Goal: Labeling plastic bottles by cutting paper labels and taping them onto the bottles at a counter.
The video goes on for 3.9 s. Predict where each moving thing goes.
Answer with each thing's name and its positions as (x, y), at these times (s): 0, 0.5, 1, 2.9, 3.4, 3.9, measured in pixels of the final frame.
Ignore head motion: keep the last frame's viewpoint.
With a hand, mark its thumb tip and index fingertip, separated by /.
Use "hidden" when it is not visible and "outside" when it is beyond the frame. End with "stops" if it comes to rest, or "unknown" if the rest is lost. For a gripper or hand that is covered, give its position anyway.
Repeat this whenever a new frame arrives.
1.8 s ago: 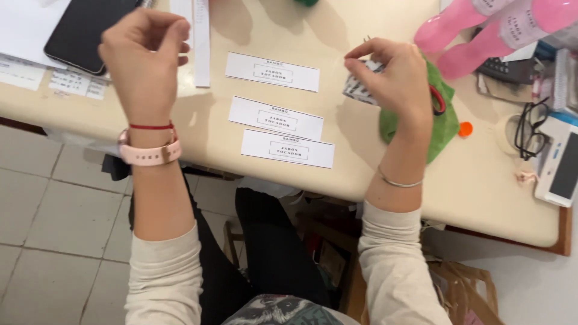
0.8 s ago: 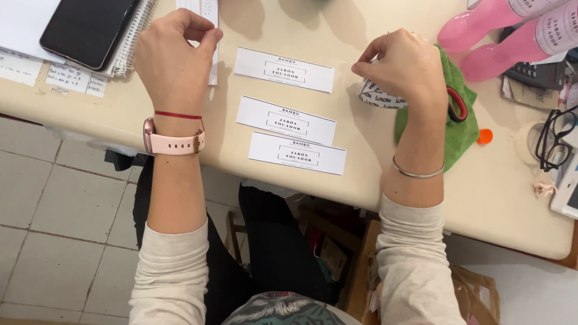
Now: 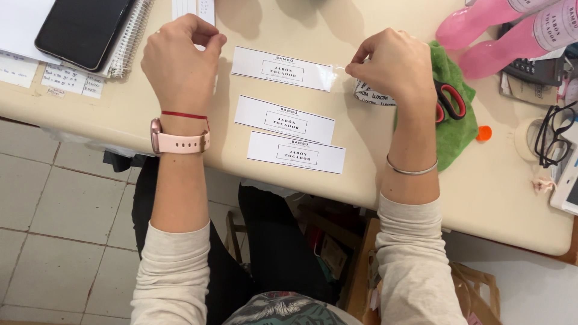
white printed paper label: (283, 70) (283, 68) (256, 41) (220, 59) (232, 63) (218, 65)
roll of clear tape: (376, 91) (367, 91) (359, 69) (309, 156) stops
red and black scissors: (441, 94) (441, 94) (441, 94) (302, 55) (333, 65) (340, 76)
left hand: (217, 38)/(216, 42) (221, 37)/(221, 39) (202, 18)/(147, 13) (168, 38)/(137, 43) (177, 41)/(150, 49) (163, 35)/(132, 40)
right hand: (358, 69)/(358, 72) (358, 64)/(355, 67) (321, 52)/(333, 18) (367, 20)/(349, 30) (382, 37)/(369, 38) (391, 46)/(380, 42)

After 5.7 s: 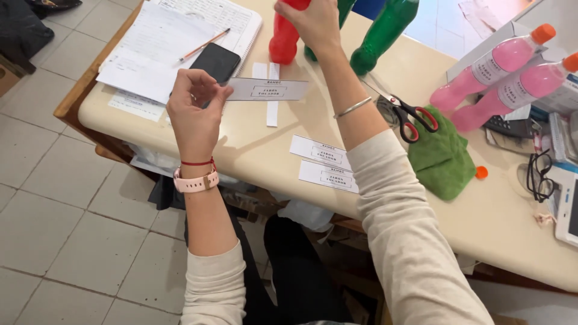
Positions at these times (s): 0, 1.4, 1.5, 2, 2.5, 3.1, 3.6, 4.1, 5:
white printed paper label: (267, 90) (331, 98) (338, 87) (340, 77) (343, 78) (343, 80) (343, 80) (342, 78) (337, 79)
red plastic bottle: (287, 27) (351, 70) (351, 70) (351, 70) (351, 70) (351, 70) (351, 70) (351, 70) (345, 71)
left hand: (231, 86)/(214, 86) (291, 90)/(272, 80) (299, 81)/(278, 67) (310, 65)/(283, 58) (321, 51)/(297, 42) (330, 54)/(306, 44) (330, 55)/(306, 43) (328, 56)/(304, 42) (298, 49)/(297, 50)
right hand: (280, 7)/outside (367, 111)/(381, 90) (376, 98)/(389, 80) (378, 85)/(394, 74) (373, 70)/(385, 59) (362, 65)/(373, 53) (363, 65)/(376, 55) (376, 60)/(355, 46) (352, 45)/(355, 37)

